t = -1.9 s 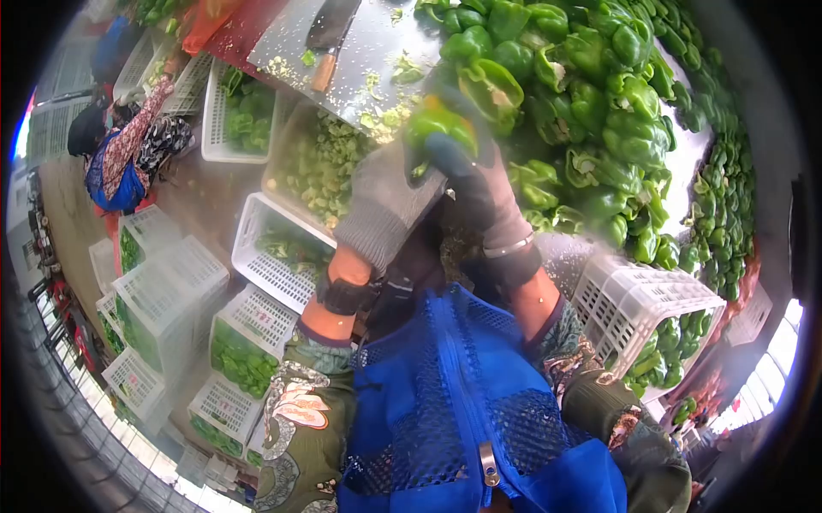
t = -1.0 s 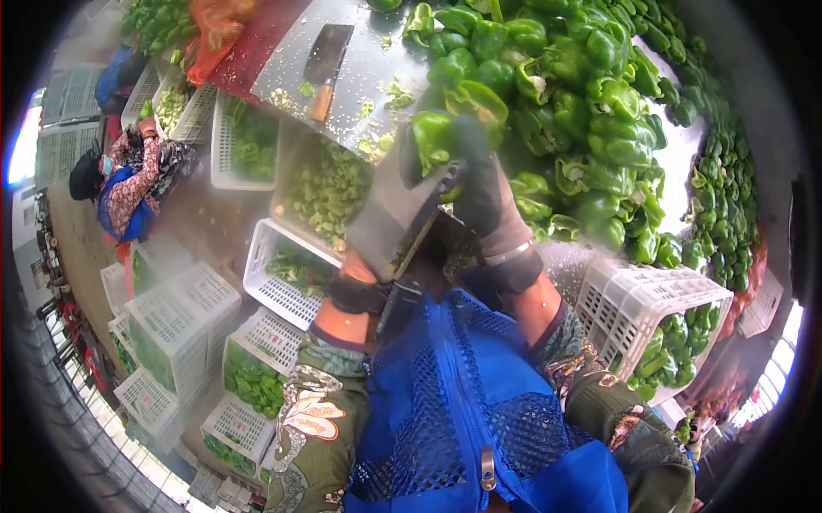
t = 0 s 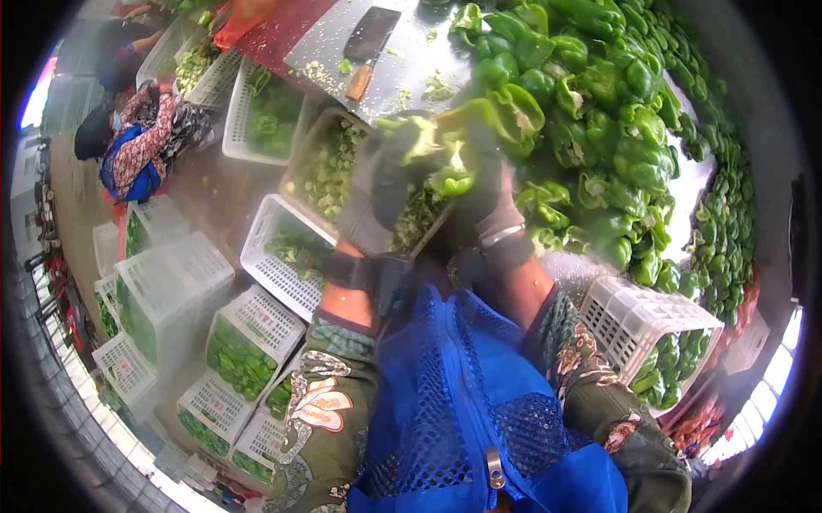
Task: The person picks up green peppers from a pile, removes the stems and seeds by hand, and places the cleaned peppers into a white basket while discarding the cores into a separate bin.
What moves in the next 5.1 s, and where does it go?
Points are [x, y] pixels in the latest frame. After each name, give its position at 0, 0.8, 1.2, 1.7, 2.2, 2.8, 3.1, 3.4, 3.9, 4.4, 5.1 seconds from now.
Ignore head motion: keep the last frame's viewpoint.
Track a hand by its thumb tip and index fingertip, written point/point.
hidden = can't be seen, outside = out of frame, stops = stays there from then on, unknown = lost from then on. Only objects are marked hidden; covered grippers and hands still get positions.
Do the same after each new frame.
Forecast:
green pepper half with orange patch: [460, 151] [414, 130] [288, 280] hidden hidden hidden hidden hidden hidden hidden hidden
light green pepper half: [516, 115] [516, 115] [516, 115] [515, 115] [522, 125] [475, 134] [339, 226] hidden hidden hidden hidden
long green pepper half: hidden hidden hidden hidden hidden hidden hidden [536, 108] [570, 102] [570, 105] [562, 130]
left hand: [406, 135]/[415, 123] [383, 164]/[352, 140] [291, 297]/[276, 283] [426, 181]/[420, 164] [506, 128]/[500, 132] [461, 143]/[458, 132] [275, 169]/[273, 160] [355, 198]/[352, 177] [541, 132]/[545, 127] [560, 160]/[548, 130] [416, 110]/[410, 91]
right hand: [447, 153]/[453, 134] [419, 123]/[404, 113] [311, 282]/[302, 263] [524, 118]/[540, 110] [545, 125]/[540, 95] [505, 120]/[484, 104] [332, 242]/[343, 197] [523, 108]/[547, 91] [627, 127]/[598, 92] [603, 150]/[567, 109] [613, 132]/[547, 100]

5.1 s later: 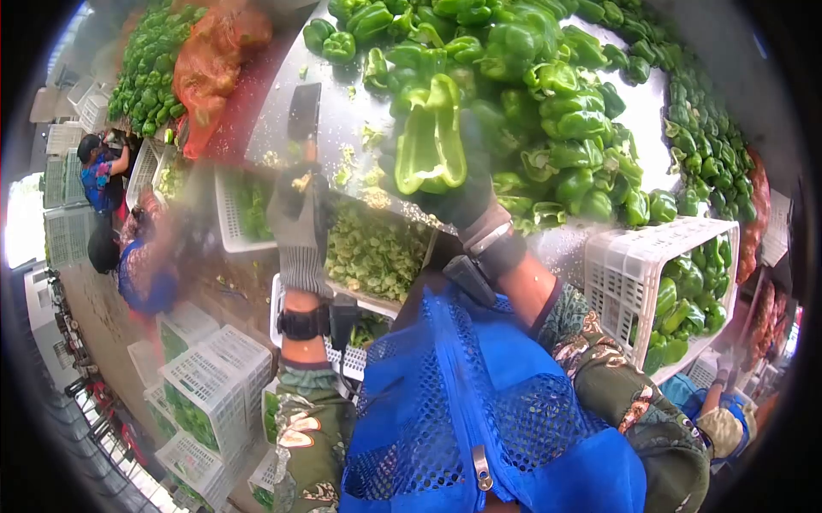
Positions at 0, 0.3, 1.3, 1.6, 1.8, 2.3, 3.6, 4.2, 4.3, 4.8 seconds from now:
long green pepper half: [430, 136] [409, 143] [390, 256] [386, 222] [375, 218] [358, 234] [341, 286] [336, 297] [322, 321] hidden
left hand: [322, 175]/[315, 162] [353, 214]/[336, 193] [381, 274]/[376, 237] [338, 235]/[348, 213] [328, 215]/[346, 197] [318, 231]/[334, 220] [322, 297]/[330, 294] [322, 315]/[312, 296] [307, 332]/[298, 316] [395, 255]/[388, 237]
right hand: [474, 113]/[409, 120] [416, 159]/[404, 137] [411, 281]/[403, 235] [404, 251]/[410, 200] [392, 245]/[395, 210] [368, 267]/[371, 224] [365, 293]/[352, 275] [337, 328]/[329, 296] [349, 337]/[336, 286] [508, 186]/[515, 167]

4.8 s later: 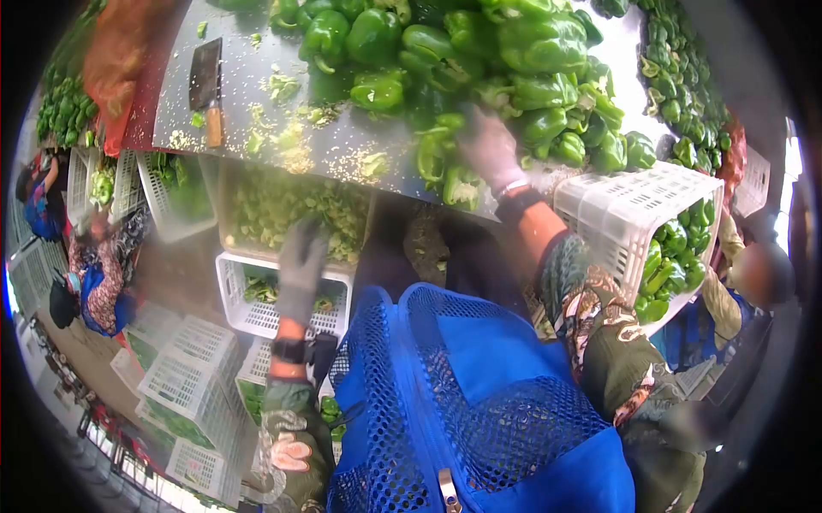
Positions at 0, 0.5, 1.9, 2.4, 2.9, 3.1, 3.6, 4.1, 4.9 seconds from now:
ragged green pepper half: [439, 145] [442, 107] [577, 187] [679, 219] [680, 211] [681, 208] hidden hidden hidden
hollow green pepper half: hidden hidden hidden hidden hidden hidden [433, 150] [447, 128] [489, 186]
left hand: [321, 237]/[310, 214] [419, 101]/[411, 89] [575, 223]/[598, 182] [684, 205]/[694, 178] [274, 256]/[241, 242] [358, 257]/[339, 238] [416, 162]/[407, 128] [418, 135]/[409, 104] [388, 134]/[402, 108]
right hand: [459, 130]/[466, 106] [494, 121]/[501, 102] [620, 191]/[626, 167] [708, 221]/[695, 211] [685, 210]/[698, 211] [684, 206]/[697, 200] [723, 235]/[720, 217] [454, 134]/[458, 101] [536, 133]/[444, 129]

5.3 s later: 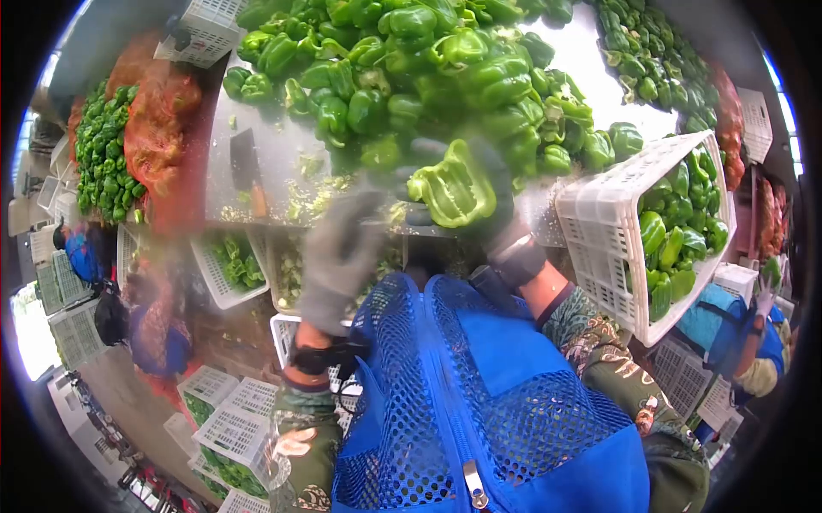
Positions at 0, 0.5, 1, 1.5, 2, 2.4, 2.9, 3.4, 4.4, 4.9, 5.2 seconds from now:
hollow green pepper half: [453, 187] [666, 179] [730, 174] hidden hidden hidden hidden hidden hidden hidden hidden
green pepper piece: hidden hidden hidden hidden [428, 188] [464, 164] [458, 194] [453, 200] [430, 131] [414, 141] [435, 130]
left hand: [382, 228]/[376, 199] [433, 159]/[433, 147] [356, 279]/[349, 286] [407, 338]/[393, 344] [428, 176]/[416, 180] [464, 192]/[459, 144] [454, 216]/[442, 153] [449, 228]/[446, 149] [409, 160]/[415, 161] [378, 162]/[375, 149] [317, 232]/[303, 213]
right hand: [482, 141]/[423, 147] [676, 169]/[658, 151] [729, 165]/[737, 171] [706, 126]/[715, 127] [724, 142]/[711, 124] [471, 183]/[472, 146] [428, 203]/[429, 170] [454, 228]/[440, 162] [438, 128]/[443, 115] [430, 121]/[419, 120] [450, 127]/[436, 99]

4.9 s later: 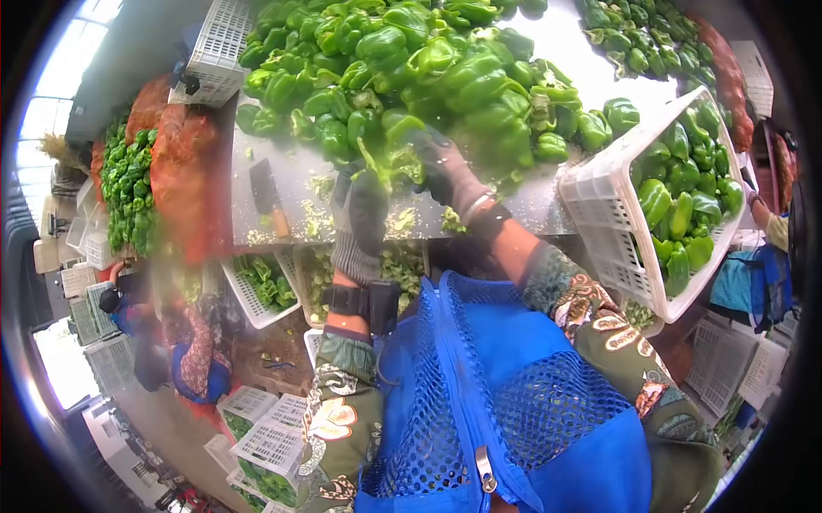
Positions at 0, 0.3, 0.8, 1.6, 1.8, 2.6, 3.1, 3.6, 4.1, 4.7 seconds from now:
green pepper piece: [396, 151] [413, 138] [572, 92] hidden hidden hidden hidden hidden hidden hidden
small green pepper half: [453, 221] [453, 221] [453, 221] [453, 221] [453, 221] [464, 205] [451, 176] [439, 227] [418, 218] [423, 248]
left hand: [365, 175]/[363, 163] [329, 245]/[315, 229] [532, 107]/[529, 94] [490, 208]/[481, 202] [482, 229]/[473, 229] [470, 208]/[448, 203] [440, 192]/[426, 144] [423, 216]/[413, 181] [410, 192]/[395, 154] [387, 191]/[372, 169]
right hand: [406, 131]/[400, 132] [427, 133]/[409, 111] [581, 111]/[577, 73] [743, 140]/[747, 121] [704, 130]/[715, 120] [667, 168]/[651, 150] [464, 148]/[445, 136] [428, 212]/[413, 185] [421, 182]/[413, 163] [421, 226]/[414, 206]

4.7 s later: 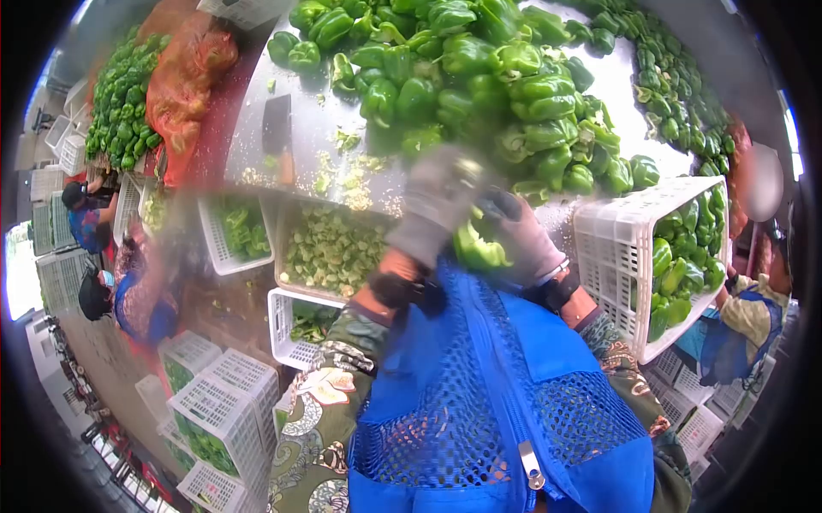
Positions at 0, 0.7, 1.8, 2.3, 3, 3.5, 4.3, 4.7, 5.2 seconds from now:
small green pepper half: [478, 245] [627, 229] [734, 226] hidden hidden hidden hidden hidden hidden
large split green pepper: [542, 97] [542, 97] [542, 97] [542, 97] [544, 80] [557, 100] [565, 113] [619, 154] [638, 162]
left hand: [461, 177]/[451, 148] [390, 207]/[387, 192] [603, 116]/[608, 121] [539, 152]/[540, 158] [549, 104]/[524, 63] [530, 82]/[535, 77] [560, 101]/[556, 88] [627, 150]/[628, 128] [655, 178]/[654, 167]
right hand: [481, 222]/[476, 199] [651, 227]/[632, 200] [728, 231]/[743, 221] [697, 236]/[713, 229] [574, 97]/[578, 90] [573, 111]/[603, 102] [619, 114]/[606, 94] [638, 150]/[648, 133] [666, 167]/[660, 148]

